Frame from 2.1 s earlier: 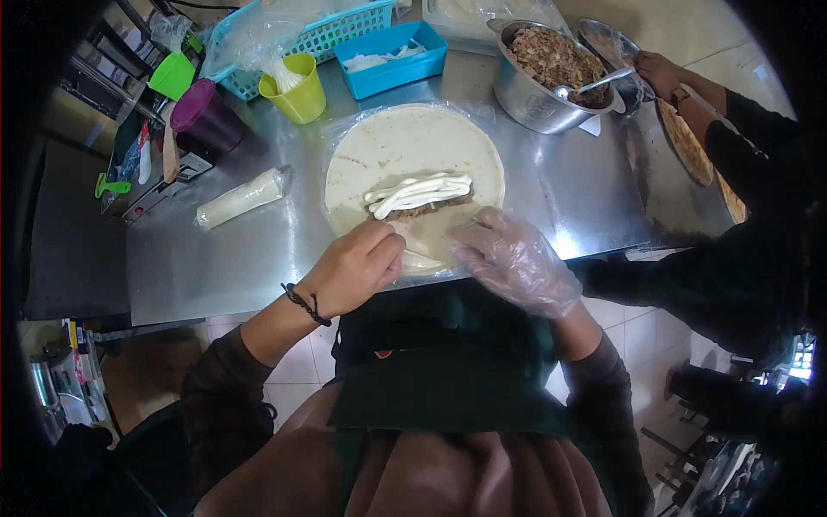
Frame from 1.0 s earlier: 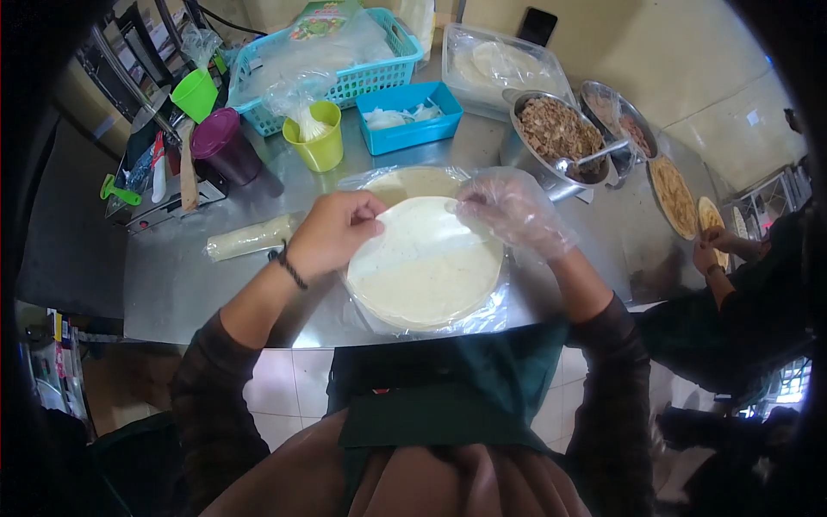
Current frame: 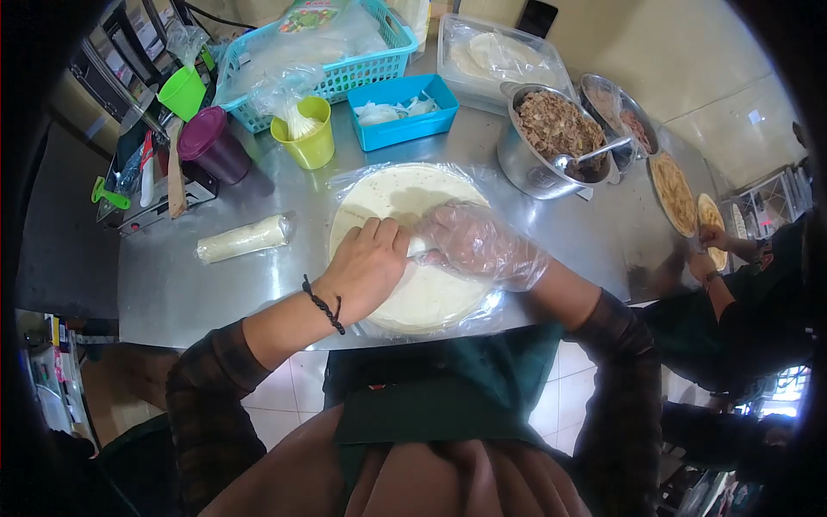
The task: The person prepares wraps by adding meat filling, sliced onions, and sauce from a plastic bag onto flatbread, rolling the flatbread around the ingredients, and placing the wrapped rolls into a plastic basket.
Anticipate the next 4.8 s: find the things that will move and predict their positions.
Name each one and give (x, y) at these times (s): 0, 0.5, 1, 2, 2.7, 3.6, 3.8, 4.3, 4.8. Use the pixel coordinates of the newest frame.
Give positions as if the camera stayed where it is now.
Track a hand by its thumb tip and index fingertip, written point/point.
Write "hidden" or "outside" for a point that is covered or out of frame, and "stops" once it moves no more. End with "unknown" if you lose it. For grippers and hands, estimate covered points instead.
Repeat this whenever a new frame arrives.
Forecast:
filled flatbread wrap: (416, 242) (416, 245) (420, 244) (416, 235) (420, 242) (407, 256) (409, 256) (403, 245) (405, 215)
left hand: (395, 265)/(398, 241) (380, 265)/(396, 243) (386, 268)/(405, 226) (442, 236)/(455, 213) (410, 239)/(418, 216) (367, 263)/(357, 266) (373, 271)/(361, 275) (379, 272)/(386, 242) (363, 230)/(364, 208)
right hand: (431, 259)/(426, 226) (438, 256)/(432, 234) (490, 224)/(494, 182) (475, 243)/(465, 209) (447, 259)/(433, 219) (404, 300)/(397, 252) (406, 300)/(395, 253) (435, 263)/(411, 235) (410, 201)/(413, 199)

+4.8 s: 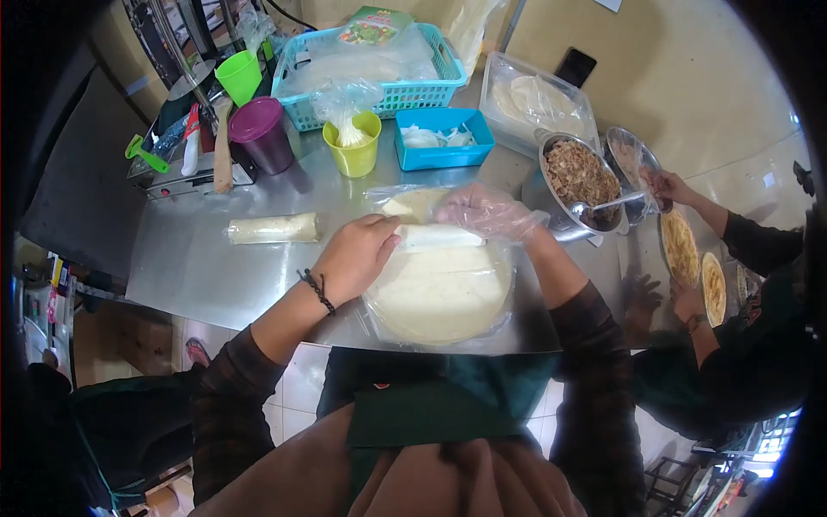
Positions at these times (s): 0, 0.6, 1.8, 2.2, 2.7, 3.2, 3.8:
filled flatbread wrap: (432, 235) (434, 240) (434, 203) (433, 195) (432, 283) stops
left hand: (395, 242)/(399, 222) (393, 247)/(396, 234) (379, 213)/(406, 195) (385, 211)/(401, 190) (391, 329)/(420, 305) (397, 328)/(398, 323) (368, 302)/(374, 298)
right hand: (440, 223)/(441, 222) (478, 238)/(471, 230) (471, 205)/(461, 186) (464, 210)/(454, 188) (486, 310)/(479, 280) (470, 336)/(475, 317) (516, 311)/(513, 302)

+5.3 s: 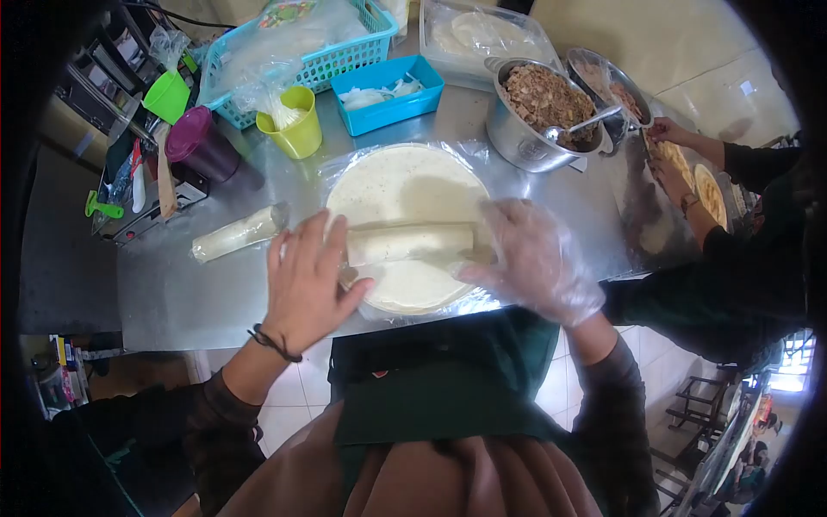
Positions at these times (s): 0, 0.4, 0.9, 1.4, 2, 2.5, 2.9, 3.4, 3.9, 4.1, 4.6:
filled flatbread wrap: (411, 242) (399, 193) (403, 177) (385, 136) (411, 198) (404, 185) (405, 196) (407, 200) (407, 203) (408, 205) (411, 220)
thin plastic wrapping sheet: (411, 233) (395, 188) (389, 169) (371, 133) (410, 200) (401, 188) (401, 199) (405, 201) (409, 203) (411, 204) (413, 220)
left hand: (360, 275)/(352, 231) (376, 210)/(362, 216) (397, 211)/(389, 172) (355, 142)/(341, 130) (394, 220)/(389, 190) (351, 208)/(362, 177) (340, 189)/(340, 181) (339, 199)/(340, 201) (343, 210)/(338, 197) (366, 220)/(338, 192) (349, 233)/(332, 185)
right hand: (466, 266)/(480, 223) (424, 201)/(422, 200) (409, 213)/(423, 184) (433, 149)/(444, 141) (442, 214)/(426, 176) (459, 192)/(451, 168) (472, 178)/(463, 181) (474, 194)/(471, 190) (469, 204)/(472, 169) (462, 204)/(477, 158) (450, 217)/(465, 173)

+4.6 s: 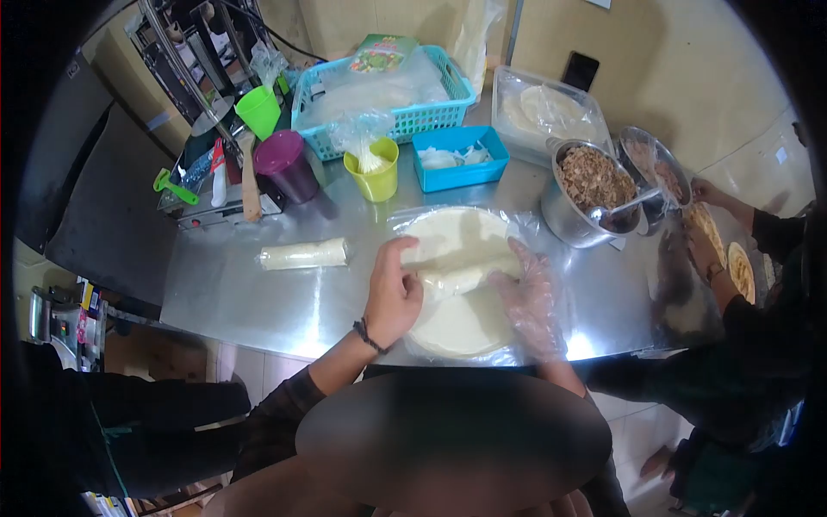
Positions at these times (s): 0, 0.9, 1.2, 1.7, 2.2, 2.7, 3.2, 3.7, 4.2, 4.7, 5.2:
filled flatbread wrap: (465, 275) (463, 267) (452, 268) (454, 265) (581, 365) (585, 377) (581, 382) (578, 382) (577, 387) (568, 421) (535, 406)
thin plastic wrapping sheet: (465, 275) (463, 267) (452, 268) (454, 265) (581, 365) (585, 377) (581, 382) (578, 382) (577, 387) (568, 421) (535, 406)
clear plastic bag: (377, 90) (411, 80) (404, 74) (439, 112) (435, 296) (433, 318) (430, 315) (444, 318) (456, 166) (491, 286) (515, 292)
left hand: (410, 277)/(404, 233) (397, 101)/(396, 84) (384, 52)/(387, 46) (381, 91)/(366, 79) (436, 368)/(443, 350) (413, 324)/(423, 287) (433, 281)/(440, 247) (443, 276)/(455, 267) (422, 198)/(413, 185) (500, 320)/(499, 310) (521, 345)/(544, 322)
right hand: (499, 278)/(517, 242) (480, 264)/(494, 250) (465, 251)/(494, 224) (463, 239)/(470, 216) (597, 332)/(573, 322) (603, 349)/(575, 350) (600, 356)/(575, 348) (596, 358)/(577, 331) (603, 369)/(589, 329) (575, 403)/(556, 357) (532, 387)/(532, 337)

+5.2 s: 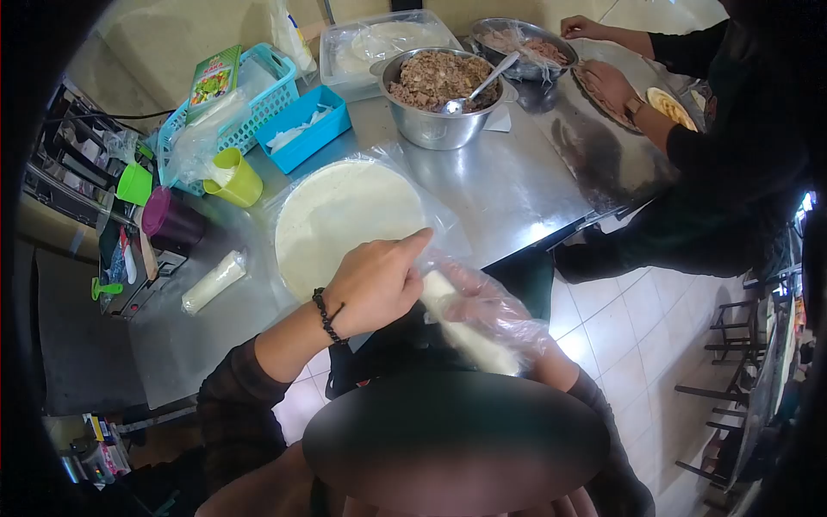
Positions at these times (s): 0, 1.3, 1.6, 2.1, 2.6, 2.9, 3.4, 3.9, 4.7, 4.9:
filled flatbread wrap: (468, 326) (460, 329) (446, 317) (387, 213) (361, 224) (345, 205) (341, 211) (335, 209) stops
plastic-wrapped roll: (215, 282) (215, 282) (215, 282) (215, 282) (215, 282) (215, 282) (215, 282) (215, 282) (214, 278) (256, 290)
thin plastic wrapping sheet: (468, 326) (460, 329) (446, 317) (387, 213) (361, 224) (345, 205) (341, 211) (335, 209) stops
clear plastic bag: (381, 220) (358, 238) (362, 229) (356, 225) (356, 243) stops
left hand: (413, 268)/(428, 234) (370, 282)/(384, 249) (376, 273)/(393, 238) (384, 294)/(399, 255) (360, 307)/(359, 290) (350, 312)/(348, 287) (336, 304)/(326, 285) (311, 264)/(301, 246) (219, 296)/(208, 277) (272, 308)/(258, 270)
right hand: (447, 306)/(435, 256) (438, 300)/(416, 269) (415, 289)/(393, 271) (341, 207)/(367, 175) (365, 281)/(365, 240) (312, 253)/(316, 227) (378, 229)/(379, 189) (362, 197)/(362, 182) (430, 379)/(392, 355) (350, 376)/(330, 301)

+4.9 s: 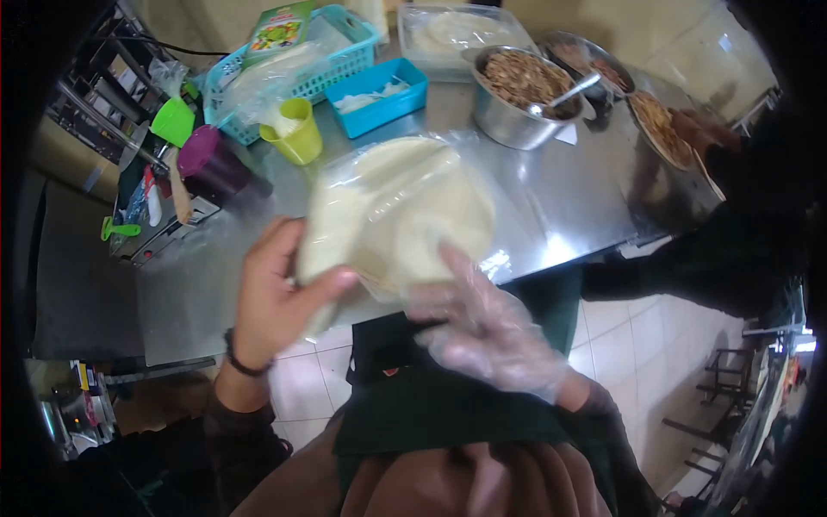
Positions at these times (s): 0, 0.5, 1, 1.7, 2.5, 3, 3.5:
filled flatbread wrap: (407, 185) (407, 185) (407, 185) (407, 185) (407, 185) (407, 185) (323, 190)
plastic-wrapped roll: (328, 252) (536, 352) (428, 196) (424, 195) (422, 202) (425, 208) (298, 220)
thin plastic wrapping sheet: (407, 185) (407, 185) (407, 185) (407, 185) (407, 185) (407, 185) (323, 190)
clear plastic bag: (420, 220) (435, 224) (428, 224) (436, 224) (435, 222) (436, 225) (318, 204)
left hand: (351, 275)/(336, 230) (437, 307)/(422, 289) (424, 298)/(427, 289) (394, 270)/(359, 224) (382, 252)/(377, 231) (374, 231)/(355, 210) (227, 277)/(232, 266)
right hand: (437, 359)/(419, 277) (564, 334)/(514, 320) (440, 235)/(459, 207) (450, 193)/(457, 176) (456, 202)/(468, 172) (500, 247)/(527, 196) (349, 115)/(331, 112)

